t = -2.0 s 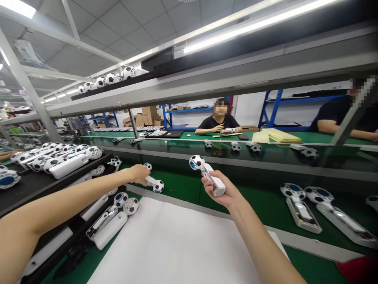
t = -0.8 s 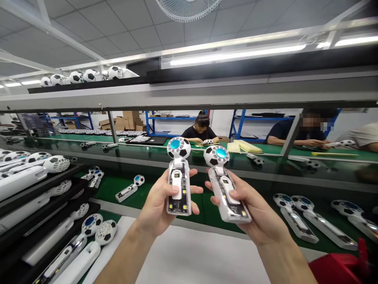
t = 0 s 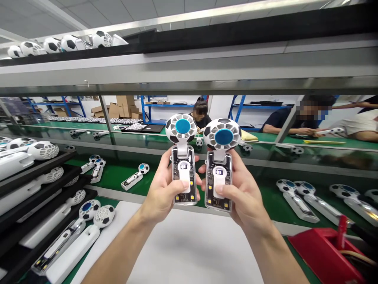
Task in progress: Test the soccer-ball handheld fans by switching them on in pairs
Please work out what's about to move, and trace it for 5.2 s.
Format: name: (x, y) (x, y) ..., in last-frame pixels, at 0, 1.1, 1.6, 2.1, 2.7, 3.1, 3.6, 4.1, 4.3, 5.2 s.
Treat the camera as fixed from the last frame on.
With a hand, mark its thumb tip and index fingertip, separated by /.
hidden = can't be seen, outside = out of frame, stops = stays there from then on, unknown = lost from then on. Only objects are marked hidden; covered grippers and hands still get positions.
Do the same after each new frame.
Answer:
soccer-ball handheld fan: (220, 166) (219, 168) (217, 171) (216, 172) (199, 189) stops
soccer-ball handheld fan: (183, 160) (184, 163) (106, 171) (143, 171) (148, 172) (132, 172) (98, 178) (137, 180) (174, 186) (174, 186)
soccer-ball handheld fan: (135, 177) (135, 177) (135, 177) (135, 177) (135, 177) (135, 177) (135, 177) (175, 182) (183, 182) (206, 166)
soccer-ball handheld fan: (98, 170) (98, 170) (98, 170) (98, 170) (98, 170) (98, 170) (98, 170) (98, 170) (98, 170) (154, 152)
left hand: (196, 181)/(185, 149) (194, 182)/(191, 156) (138, 160)/(133, 163) (166, 162)/(161, 163) (171, 166)/(167, 164) (167, 165)/(163, 166) (162, 165)/(160, 165) (165, 169)/(163, 171) (165, 174)/(161, 174) (156, 157)/(160, 151)

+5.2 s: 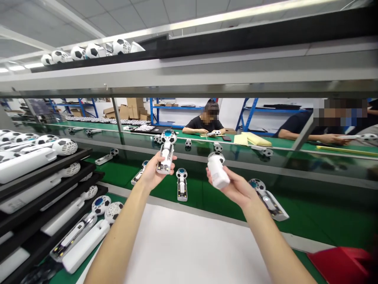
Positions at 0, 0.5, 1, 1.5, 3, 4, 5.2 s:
soccer-ball handheld fan: (217, 169) (225, 163) (235, 151) (233, 160) (224, 168) (282, 180) (271, 199)
soccer-ball handheld fan: (167, 152) (182, 153) (187, 149) (195, 156) (187, 164) (169, 165) (201, 186)
soccer-ball handheld fan: (139, 173) (139, 173) (139, 173) (139, 173) (139, 173) (139, 173) (198, 184)
soccer-ball handheld fan: (107, 157) (107, 157) (107, 157) (107, 157) (107, 157) (107, 157) (151, 166)
left hand: (165, 158)/(169, 153) (185, 167)/(179, 150) (182, 167)/(177, 147) (199, 179)/(198, 156) (192, 161)/(195, 163) (176, 164)/(170, 161) (153, 166)/(150, 167)
right hand: (220, 166)/(212, 165) (220, 172)/(224, 153) (222, 169)/(241, 145) (222, 178)/(227, 147) (239, 163)/(226, 163) (244, 161)/(240, 160) (199, 197)/(205, 190)

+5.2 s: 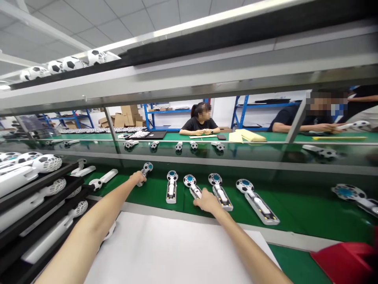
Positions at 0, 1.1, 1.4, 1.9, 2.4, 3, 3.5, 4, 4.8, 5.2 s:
soccer-ball handheld fan: (194, 189) (207, 159) (200, 163) (198, 164) (198, 166) (203, 169) (277, 196) (260, 184) (204, 194) (204, 184)
soccer-ball handheld fan: (145, 174) (162, 158) (150, 161) (159, 163) (163, 165) (161, 169) (133, 172) (149, 172) (173, 193) (173, 193)
soccer-ball handheld fan: (103, 180) (103, 180) (103, 180) (103, 180) (103, 180) (103, 180) (103, 180) (103, 180) (103, 180) (136, 183)
left hand: (148, 174)/(145, 174) (172, 172)/(160, 148) (173, 181)/(165, 151) (180, 190)/(170, 153) (181, 183)/(173, 153) (171, 167)/(173, 160) (153, 159)/(149, 160) (164, 164)/(156, 165) (173, 192)/(172, 187) (162, 187)/(158, 186)
right hand: (195, 201)/(201, 194) (205, 173)/(218, 146) (204, 177)/(212, 146) (201, 184)/(210, 145) (203, 180)/(206, 147) (209, 165)/(208, 156) (247, 168)/(258, 168) (220, 176)/(225, 169) (204, 189)/(206, 177) (185, 194)/(184, 176)

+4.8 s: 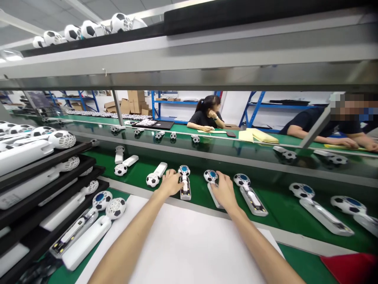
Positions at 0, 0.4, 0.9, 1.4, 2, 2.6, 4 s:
soccer-ball handheld fan: (214, 188) outside stops
soccer-ball handheld fan: (157, 174) (166, 168) (219, 166) (242, 162) (256, 160) (267, 155) (253, 157)
soccer-ball handheld fan: (126, 165) (126, 165) (134, 166) (149, 168) (180, 152) (223, 149) (227, 146)
left hand: (182, 182)/(180, 177) (174, 176)/(170, 174) (156, 157)/(152, 155) (149, 164)/(147, 157) (178, 159)/(183, 148) (225, 179)/(206, 139) (223, 173)/(209, 141)
right hand: (215, 183)/(217, 172) (197, 186)/(197, 167) (216, 166)/(214, 160) (245, 157)/(236, 163) (259, 183)/(244, 147) (259, 178)/(255, 139) (247, 172)/(240, 145)

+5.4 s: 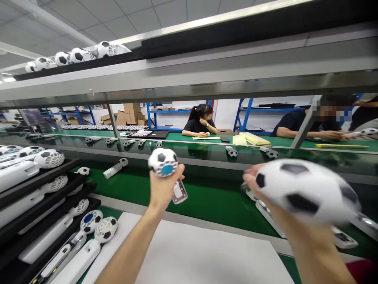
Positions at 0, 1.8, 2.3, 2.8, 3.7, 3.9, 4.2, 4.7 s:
soccer-ball handheld fan: (298, 192) (335, 235) stops
soccer-ball handheld fan: (169, 174) (312, 229) stops
soccer-ball handheld fan: hidden (179, 174) (242, 170) (257, 167) (244, 171) stops
soccer-ball handheld fan: (116, 168) (116, 168) (132, 172) (149, 175) (191, 159) (204, 164) (215, 170) hidden
left hand: (183, 167)/(175, 169) (178, 173)/(176, 170) (156, 171)/(152, 163) (154, 175)/(151, 174) (186, 173)/(195, 155) (205, 187)/(193, 150) (212, 191)/(195, 151) (209, 190)/(191, 150)
right hand: (258, 170)/(258, 168) (196, 182)/(194, 183) (234, 171)/(237, 167) (253, 173)/(248, 159) (245, 189)/(225, 161) (238, 189)/(237, 151) stops

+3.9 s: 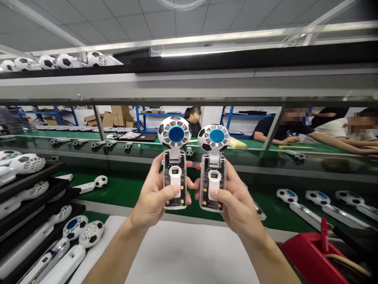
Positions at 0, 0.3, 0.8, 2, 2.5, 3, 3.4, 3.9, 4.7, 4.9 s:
soccer-ball handheld fan: (213, 168) (211, 170) (212, 169) (214, 173) (219, 177) (223, 180) (204, 189) (203, 194) (203, 194) hidden
soccer-ball handheld fan: (175, 163) (180, 167) (170, 168) (160, 178) (114, 187) (149, 178) (162, 188) (171, 193) stops
soccer-ball handheld fan: (92, 185) (92, 185) (92, 185) (92, 185) (92, 185) (92, 185) (92, 185) (106, 201) (179, 172) (196, 171)
soccer-ball handheld fan: hidden hidden (82, 187) (82, 187) (82, 187) (82, 187) (82, 187) (82, 187) (82, 187) (107, 192)
left hand: (183, 183)/(176, 153) (188, 186)/(178, 154) (186, 185)/(174, 153) (171, 167)/(172, 166) (140, 168)/(131, 170) (167, 169)/(160, 170) (172, 183)/(168, 181) (153, 186)/(147, 178) (124, 182)/(122, 178) (127, 186)/(128, 179)
right hand: (208, 184)/(211, 153) (208, 185)/(209, 152) (207, 185)/(211, 152) (213, 173)/(213, 166) unknown

